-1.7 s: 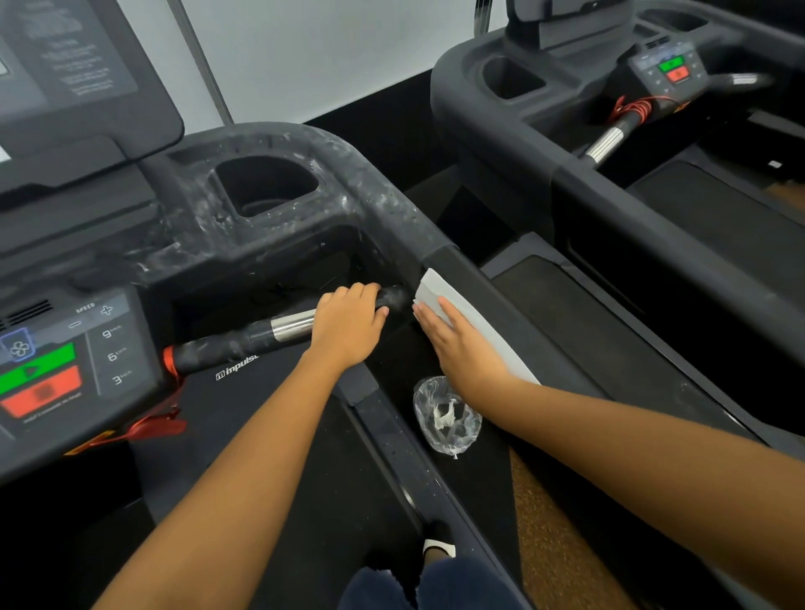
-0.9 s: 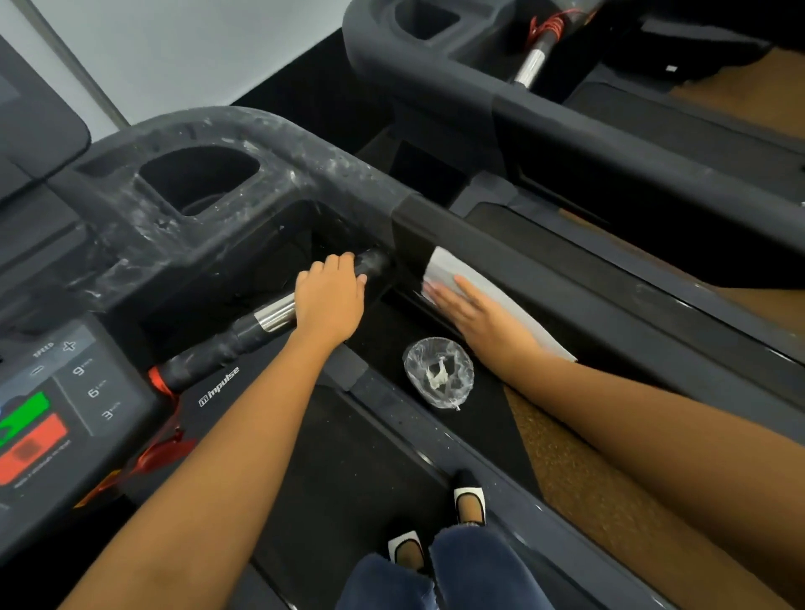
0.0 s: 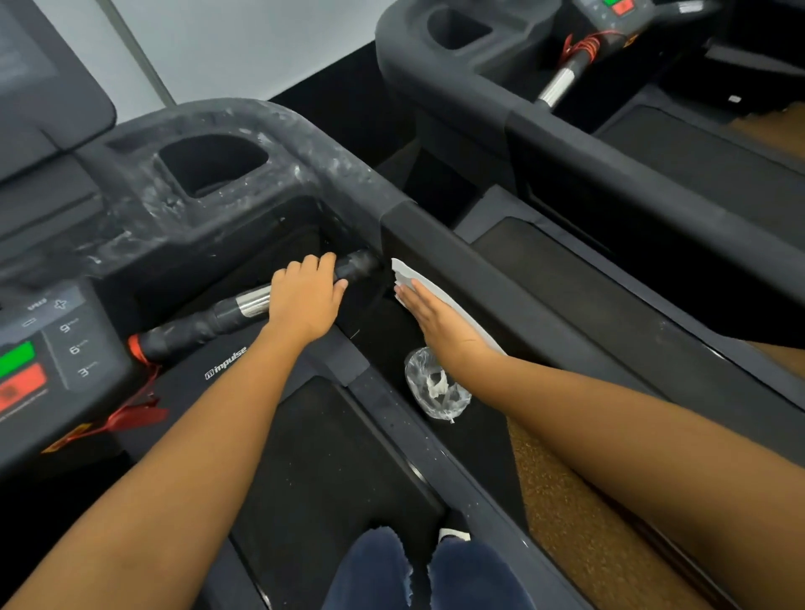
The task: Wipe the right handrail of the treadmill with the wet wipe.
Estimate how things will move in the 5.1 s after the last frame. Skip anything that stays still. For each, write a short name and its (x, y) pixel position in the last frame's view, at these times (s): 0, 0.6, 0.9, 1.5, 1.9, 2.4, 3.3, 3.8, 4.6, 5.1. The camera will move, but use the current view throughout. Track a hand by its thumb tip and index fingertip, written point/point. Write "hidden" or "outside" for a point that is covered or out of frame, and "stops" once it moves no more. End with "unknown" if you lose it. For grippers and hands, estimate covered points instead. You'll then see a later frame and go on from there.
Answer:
white wet wipe: (443, 302) (465, 318) (480, 340) (454, 315) (602, 454) (470, 308) (423, 253) (379, 216) (395, 231) (425, 256)
left hand: (340, 279)/(325, 258) (342, 280)/(327, 260) (341, 279)/(327, 259) (342, 279)/(329, 258) (342, 279)/(327, 260) (341, 278)/(325, 258) (343, 268)/(324, 261) stops
right hand: (439, 355)/(405, 306) (437, 357)/(416, 311) (469, 382)/(448, 331) (453, 363)/(431, 314) (583, 476)/(535, 432) (447, 337)/(426, 286) (402, 274)/(400, 215) (350, 195)/(381, 166) (361, 206)/(395, 174) (386, 228)/(423, 196)

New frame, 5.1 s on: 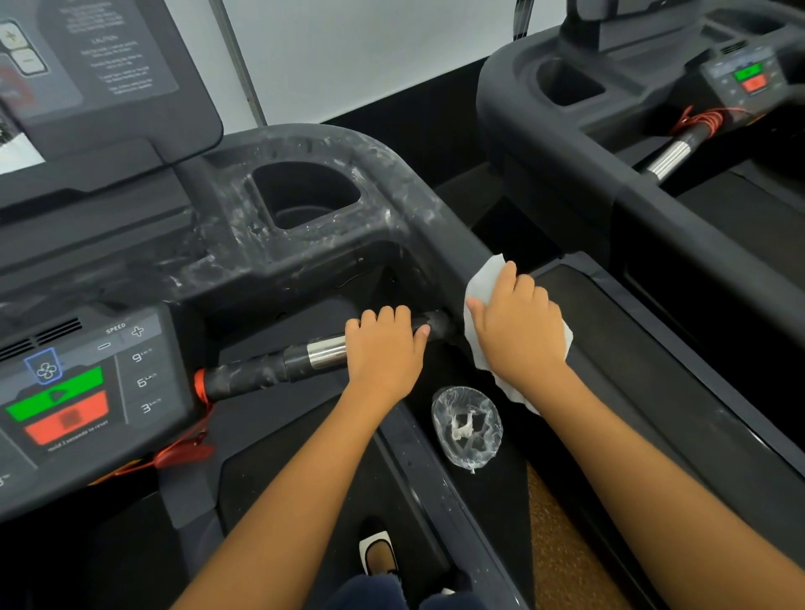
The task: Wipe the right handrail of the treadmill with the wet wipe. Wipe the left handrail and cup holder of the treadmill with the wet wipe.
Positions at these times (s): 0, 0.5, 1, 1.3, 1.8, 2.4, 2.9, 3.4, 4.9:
white wet wipe: (512, 331) (476, 285) (443, 262) (439, 238) (413, 220) (378, 171) (356, 159) (352, 157) (289, 151)
left hand: (424, 322)/(402, 322) (425, 320)/(402, 322) (410, 266)/(405, 244) (475, 257)/(478, 228) (447, 224)/(456, 204) (398, 168)/(401, 151) (376, 152)/(381, 138) (366, 150)/(366, 129) (307, 142)/(294, 118)
right hand: (474, 293)/(519, 265) (450, 275)/(493, 252) (473, 215)/(483, 218) (495, 230)/(492, 245) (434, 278)/(487, 225) (385, 237)/(442, 187) (382, 197)/(428, 168) (395, 202)/(430, 170) (370, 181)/(395, 149)

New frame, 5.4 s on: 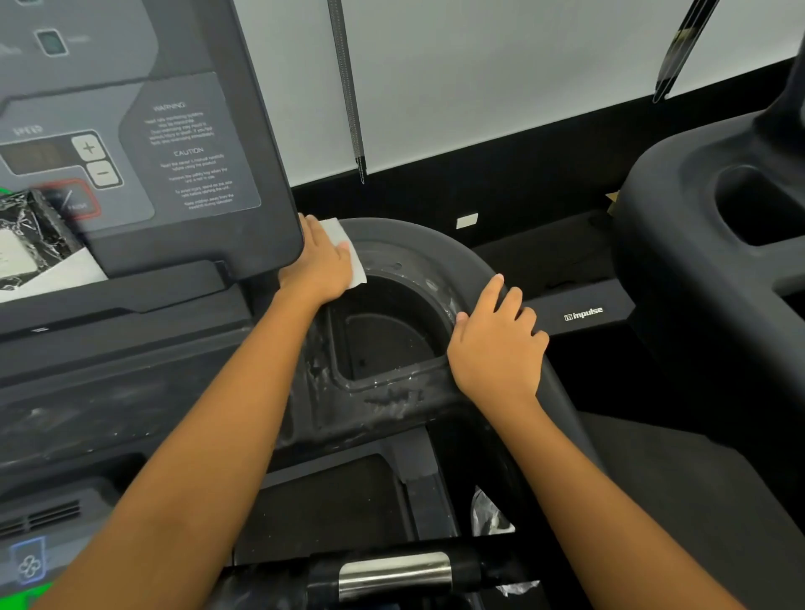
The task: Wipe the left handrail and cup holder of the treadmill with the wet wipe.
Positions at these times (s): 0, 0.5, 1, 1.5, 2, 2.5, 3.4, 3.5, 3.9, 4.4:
white wet wipe: (337, 252) (321, 272) (320, 279) (322, 278) (422, 273) (369, 256) (389, 267) (395, 261) (380, 265) (416, 283)
left hand: (342, 243)/(309, 216) (339, 286)/(318, 267) (339, 293)/(324, 270) (333, 290)/(318, 272) (423, 320)/(429, 288) (405, 291)/(379, 266) (391, 253)/(386, 260) (397, 222)/(390, 225) (403, 286)/(404, 269) (434, 314)/(439, 290)

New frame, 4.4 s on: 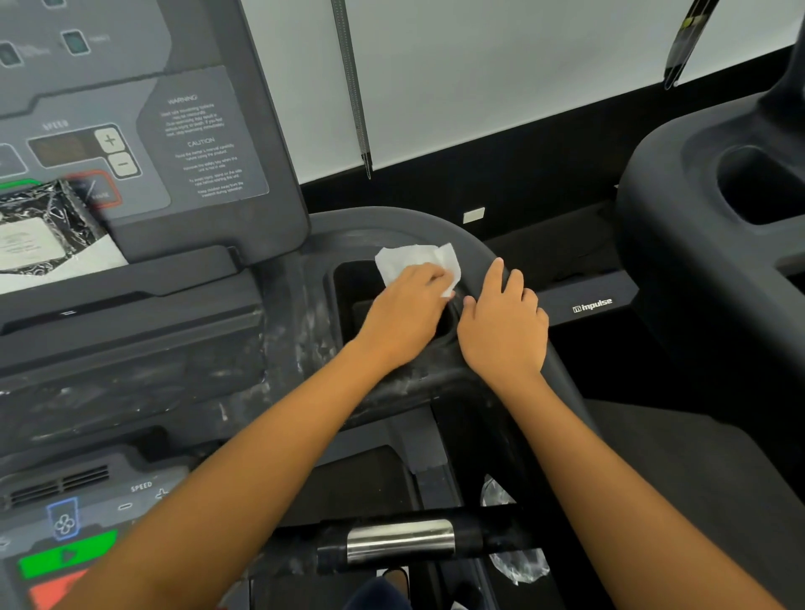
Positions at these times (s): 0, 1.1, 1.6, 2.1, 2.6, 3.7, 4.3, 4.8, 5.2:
white wet wipe: (419, 267) (441, 289) (446, 295) (452, 317) (454, 317) (281, 342) (291, 281) (289, 312) (296, 263)
left hand: (437, 296)/(442, 274) (470, 328)/(461, 290) (467, 342)/(462, 313) (485, 366)/(473, 326) (485, 359)/(473, 315) (212, 315)/(239, 335) (325, 303)/(315, 278) (323, 352)/(310, 340) (319, 290)/(306, 271)
right hand: (471, 301)/(506, 262) (492, 311)/(506, 268) (506, 334)/(510, 289) (516, 340)/(517, 295) (516, 342)/(517, 297) (475, 333)/(498, 283) (394, 325)/(405, 284) (403, 325)/(411, 296) (405, 325)/(414, 296)

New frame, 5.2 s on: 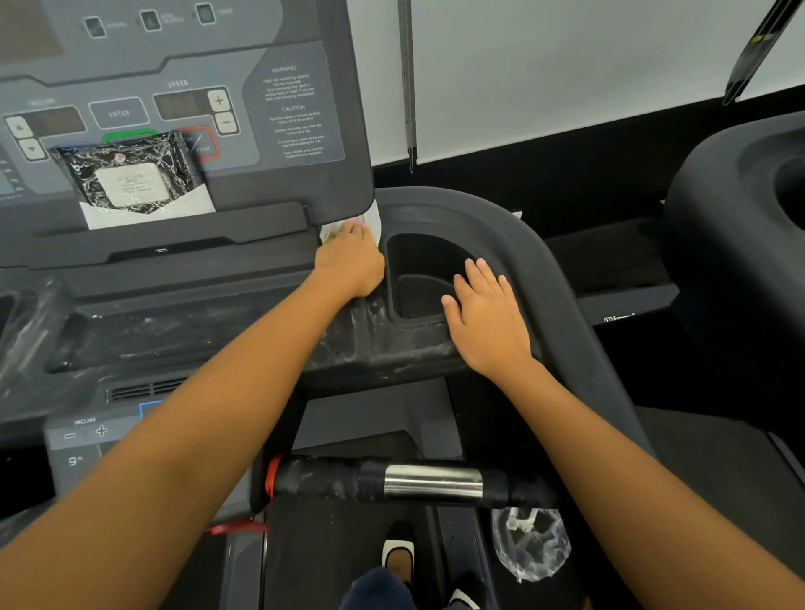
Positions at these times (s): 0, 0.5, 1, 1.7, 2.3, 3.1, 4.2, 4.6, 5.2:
white wet wipe: (353, 230) (349, 273) (348, 289) (357, 300) (354, 298) (355, 299) (337, 252) (342, 276) (358, 322)
left hand: (372, 256)/(360, 239) (384, 301)/(372, 305) (377, 321)/(363, 336) (380, 346)/(357, 355) (381, 340)/(365, 348) (383, 337)/(374, 329) (363, 280)/(356, 246) (372, 298)/(361, 263) (392, 355)/(374, 311)
right hand: (451, 293)/(460, 269) (459, 292)/(460, 269) (445, 293)/(452, 280) (440, 298)/(439, 320) (440, 304)/(445, 330) (437, 302)/(443, 330) (439, 305)/(443, 331) (438, 304)/(443, 334) (451, 293)/(452, 324)

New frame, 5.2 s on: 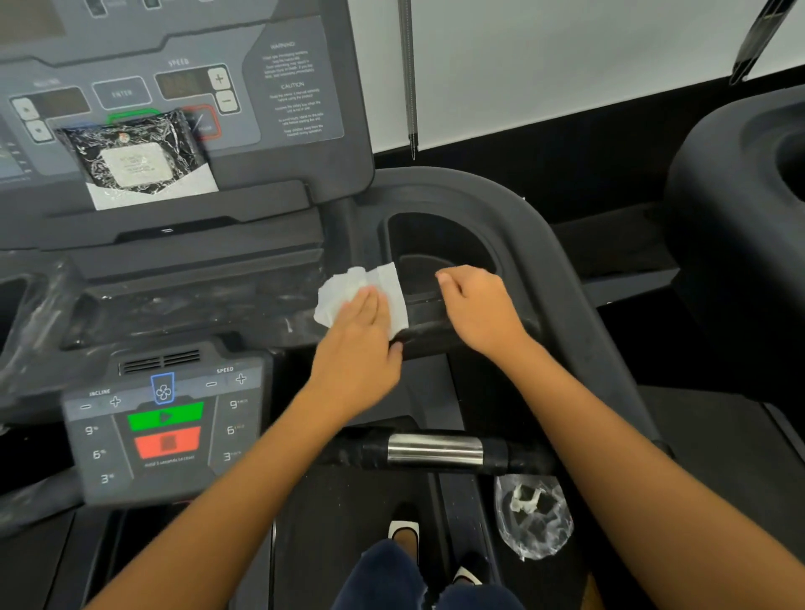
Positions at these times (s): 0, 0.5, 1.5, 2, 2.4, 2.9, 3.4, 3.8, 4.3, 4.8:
white wet wipe: (361, 298) (474, 293) (449, 274) (439, 267) (444, 255) (449, 241) (478, 270) (444, 237) (437, 254) (428, 273)
left hand: (394, 329)/(376, 287) (498, 331)/(503, 283) (483, 271)/(464, 301) (430, 240)/(433, 256) unknown
right hand: (452, 268)/(454, 299) (535, 258)/(521, 286) (508, 212)/(496, 241) (496, 200)/(490, 230) (497, 203)/(486, 221) (498, 203)/(478, 211) (500, 202)/(480, 208) (501, 202)/(482, 219) (493, 207)/(482, 228) (508, 214)/(484, 222)

